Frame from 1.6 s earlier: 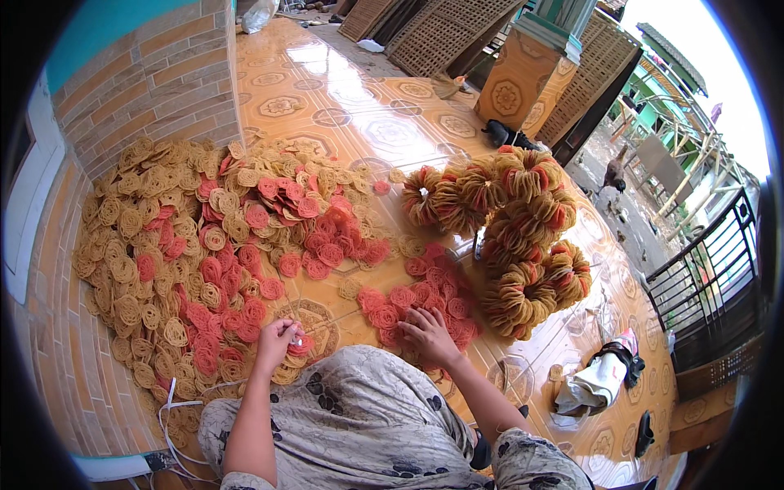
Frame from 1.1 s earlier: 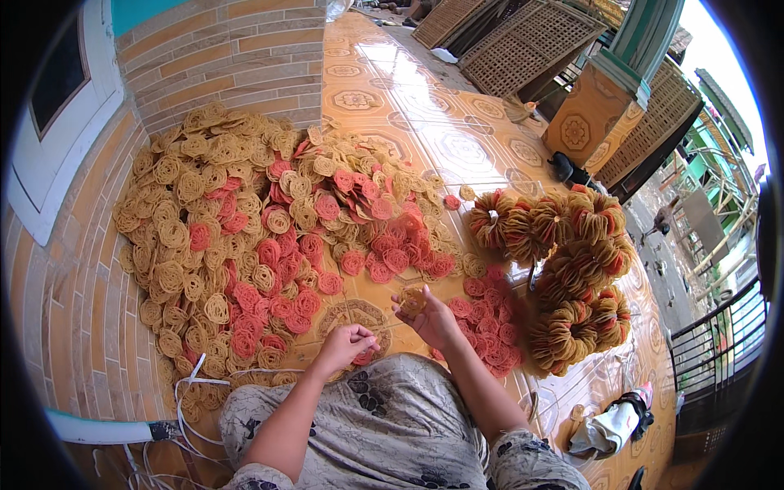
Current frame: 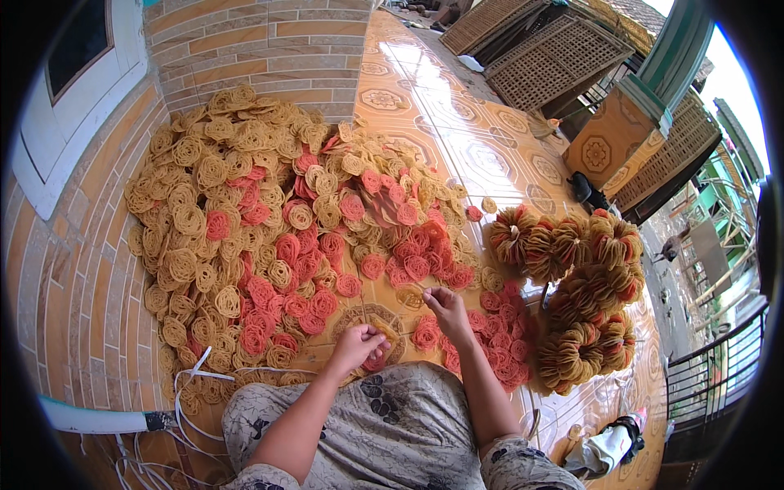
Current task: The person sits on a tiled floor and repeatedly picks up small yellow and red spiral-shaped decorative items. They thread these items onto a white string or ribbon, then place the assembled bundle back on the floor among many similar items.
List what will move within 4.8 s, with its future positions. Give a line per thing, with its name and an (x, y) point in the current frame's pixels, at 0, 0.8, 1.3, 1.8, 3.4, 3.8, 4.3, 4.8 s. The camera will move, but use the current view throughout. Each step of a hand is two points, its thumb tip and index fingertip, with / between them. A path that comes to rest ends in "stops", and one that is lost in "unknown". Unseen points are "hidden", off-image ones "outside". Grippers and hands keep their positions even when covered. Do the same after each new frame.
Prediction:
white string with needle and threaded spirals: (381, 336) (379, 324) (376, 323) (370, 310) (342, 300) (359, 305) (363, 301) (370, 307)
small bunch of yellow spirals: hidden hidden (437, 261) (399, 277) hidden hidden hidden hidden
left hand: (383, 336)/(384, 337) (375, 331)/(379, 330) (373, 329)/(376, 328) (369, 318)/(371, 319) (341, 312)/(342, 311) (356, 316)/(359, 314) (360, 316)/(362, 314) (364, 319)/(365, 319)
right hand: (425, 294)/(424, 296) (405, 286)/(426, 257) (440, 254)/(461, 244) (401, 269)/(399, 277) (355, 292)/(356, 265) (383, 275)/(379, 278) (386, 285)/(382, 270) (406, 263)/(397, 271)

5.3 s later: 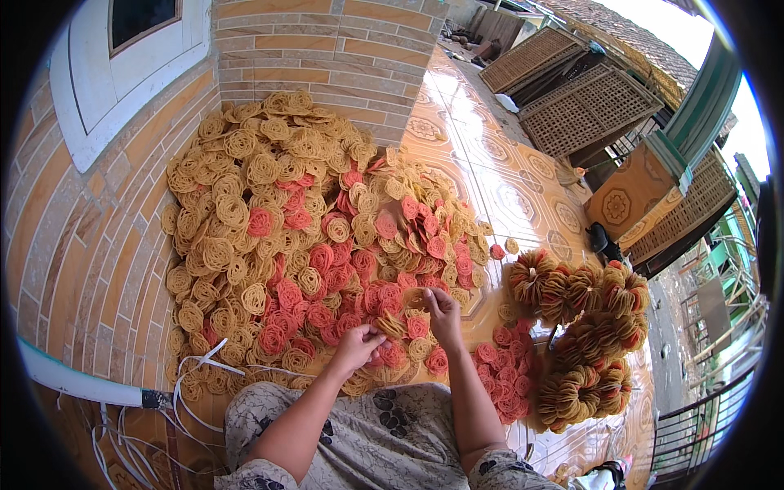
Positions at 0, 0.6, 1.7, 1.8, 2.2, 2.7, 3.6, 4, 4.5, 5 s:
white string with needle and threaded spirals: (390, 327) (392, 327) (397, 314) (396, 312) (390, 312) (389, 329) (387, 334) (367, 351) (369, 354) (377, 350)
left hand: (384, 336)/(386, 337) (383, 338)/(384, 338) (374, 314)/(374, 322) (384, 321)/(380, 329) (391, 326)/(378, 319) (391, 323)/(376, 293) (399, 339)/(379, 297) (369, 322)/(372, 326) (380, 334)/(380, 334) (379, 337)/(378, 334)
right hand: (428, 289)/(416, 290) (421, 306)/(429, 299) (416, 302)/(411, 305) (416, 303)/(410, 305) (411, 304)/(406, 306) (400, 316)/(401, 312) (411, 301)/(409, 305) (404, 320)/(420, 310) (422, 301)/(419, 303) (424, 308)/(424, 287)

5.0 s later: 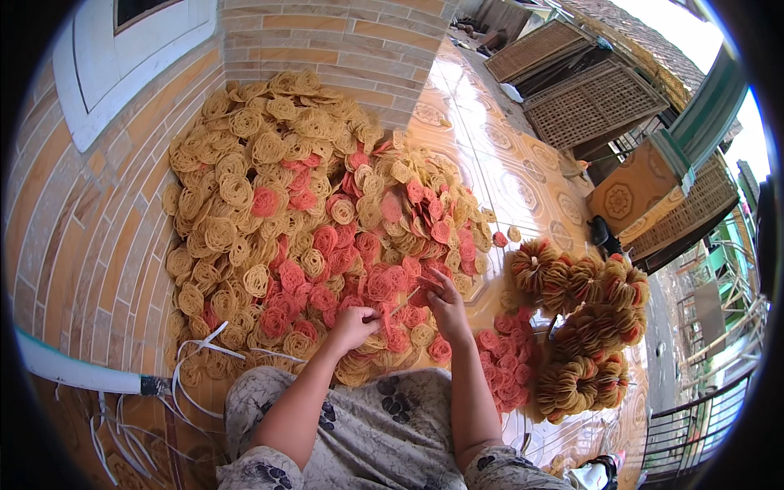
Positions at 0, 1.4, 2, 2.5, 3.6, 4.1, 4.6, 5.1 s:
white string with needle and threaded spirals: (379, 334) (367, 324) (381, 325) (387, 327) stops
small bunch of red spirals: (425, 289) (408, 274) hidden hidden hidden hidden hidden hidden
small bunch of yellow spirals: hidden hidden (451, 312) (454, 304) (433, 290) stops
right hand: (428, 292)/(427, 271) (414, 270)/(411, 271) (446, 315)/(458, 304) (442, 302)/(456, 288) (436, 298)/(437, 278) (435, 300)/(437, 270) (443, 301)/(441, 268) (433, 295)/(430, 272)

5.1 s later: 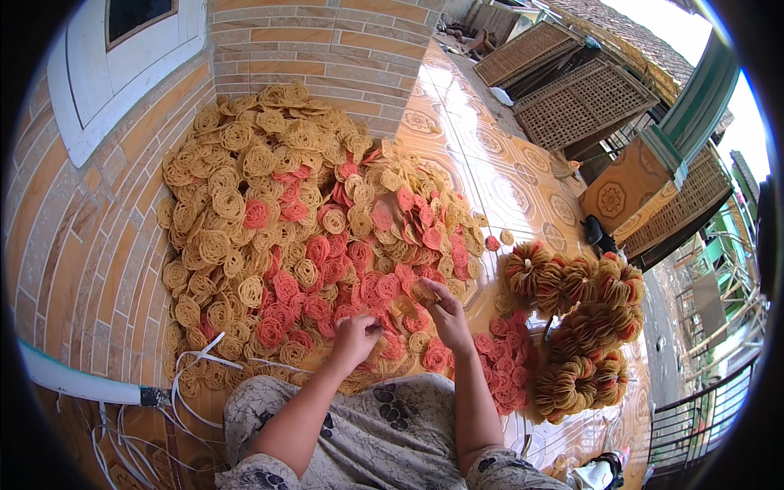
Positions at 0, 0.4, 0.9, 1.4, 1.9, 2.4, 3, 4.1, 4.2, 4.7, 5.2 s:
white string with needle and threaded spirals: (383, 331) (384, 329) (390, 325) (391, 317) (383, 312) (380, 307) (365, 300) (376, 302) stops
small bunch of yellow spirals: hidden hidden hidden hidden hidden hidden (389, 245) (402, 273) (403, 274) (401, 278) (407, 274)
left hand: (379, 331)/(376, 325) (383, 329)/(378, 325) (380, 331)/(377, 329) (381, 328)/(378, 324) (373, 321)/(370, 318) (370, 322)/(368, 319) (360, 313)/(360, 314) (367, 317)/(365, 314) stops
right hand: (426, 301)/(423, 278) (424, 302)/(421, 281) (422, 329)/(435, 322) (409, 313)/(408, 305) outside (474, 461)/(445, 462) (390, 250)/(399, 238) (415, 273)/(406, 271) (414, 273)/(406, 270) (409, 284)/(403, 270) (422, 275)/(421, 269)

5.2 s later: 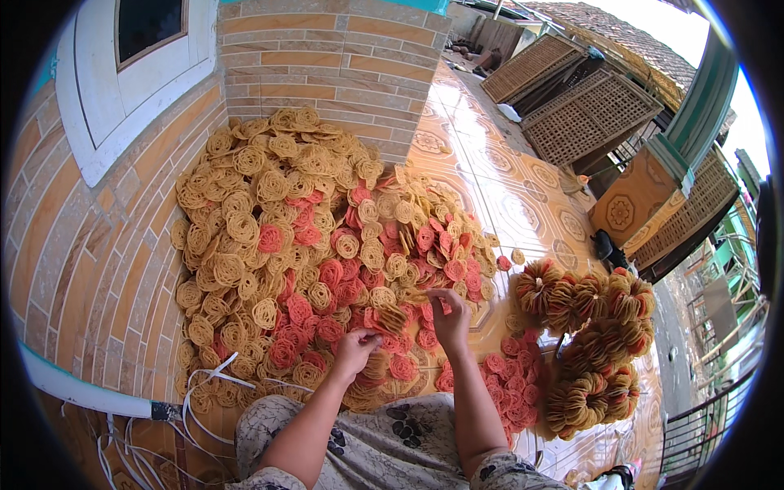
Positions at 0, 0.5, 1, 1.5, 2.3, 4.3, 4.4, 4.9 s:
white string with needle and threaded spirals: (388, 322) (393, 321) (378, 311) (375, 311) (366, 316) (378, 328) (376, 331) (386, 325)
left hand: (381, 337)/(381, 335) (383, 340)/(382, 338) (371, 333)/(373, 330) (371, 332)/(373, 330) (355, 331)/(354, 329) (370, 319)/(366, 303) (386, 328)/(381, 307) (389, 350)/(370, 312)
right hand: (434, 297)/(434, 292) (418, 302)/(419, 298) (410, 320)/(392, 317) (412, 312)/(397, 302) (398, 290)/(401, 288) (390, 301)/(399, 298) (387, 307)/(396, 304) (421, 287)/(430, 295)

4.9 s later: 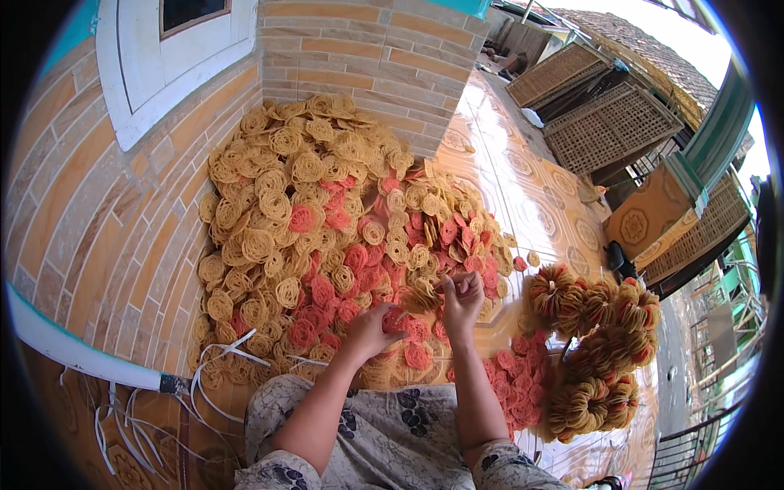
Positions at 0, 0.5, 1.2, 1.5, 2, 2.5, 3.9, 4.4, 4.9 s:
white string with needle and threaded spirals: (407, 312) (401, 314) (373, 340) (384, 337) (384, 348) (388, 345) (387, 334) stops
small bunch of red spirals: hidden hidden hidden (414, 323) (428, 288) (430, 287) hidden hidden hidden
left hand: (407, 337)/(391, 299) (416, 319)/(398, 279) (363, 302)/(366, 308) (385, 310)/(387, 306) (396, 329)/(396, 326) (399, 328)/(397, 323) (389, 316)/(387, 314) (392, 322)/(388, 318) (395, 323)/(389, 319)
right hand: (445, 277)/(453, 285) (430, 284)/(440, 293) (417, 310)/(437, 307) (410, 330)/(427, 322) (432, 294)/(433, 291) (436, 292)/(438, 289) (424, 283)/(424, 271) (432, 278)/(421, 277) (439, 277)/(423, 274)

